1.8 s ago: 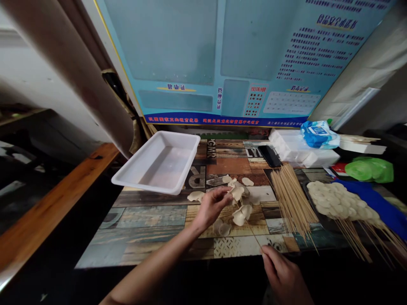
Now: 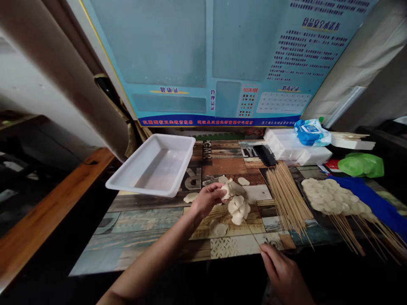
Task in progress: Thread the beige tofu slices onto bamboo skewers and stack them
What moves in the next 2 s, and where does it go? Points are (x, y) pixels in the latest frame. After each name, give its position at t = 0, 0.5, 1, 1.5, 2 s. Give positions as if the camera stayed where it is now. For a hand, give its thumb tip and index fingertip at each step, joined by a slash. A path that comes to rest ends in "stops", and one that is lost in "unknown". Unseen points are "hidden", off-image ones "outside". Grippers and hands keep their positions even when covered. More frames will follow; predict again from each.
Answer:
bamboo skewer with tofu slices: (239, 211) (239, 211) (240, 211) (246, 221) (252, 220)
beige tofu slice: (226, 191) (231, 194) (236, 198) hidden hidden
left hand: (227, 192)/(227, 188) (232, 198)/(231, 191) (234, 199)/(236, 195) (245, 212)/(248, 212) (230, 185)/(231, 185)

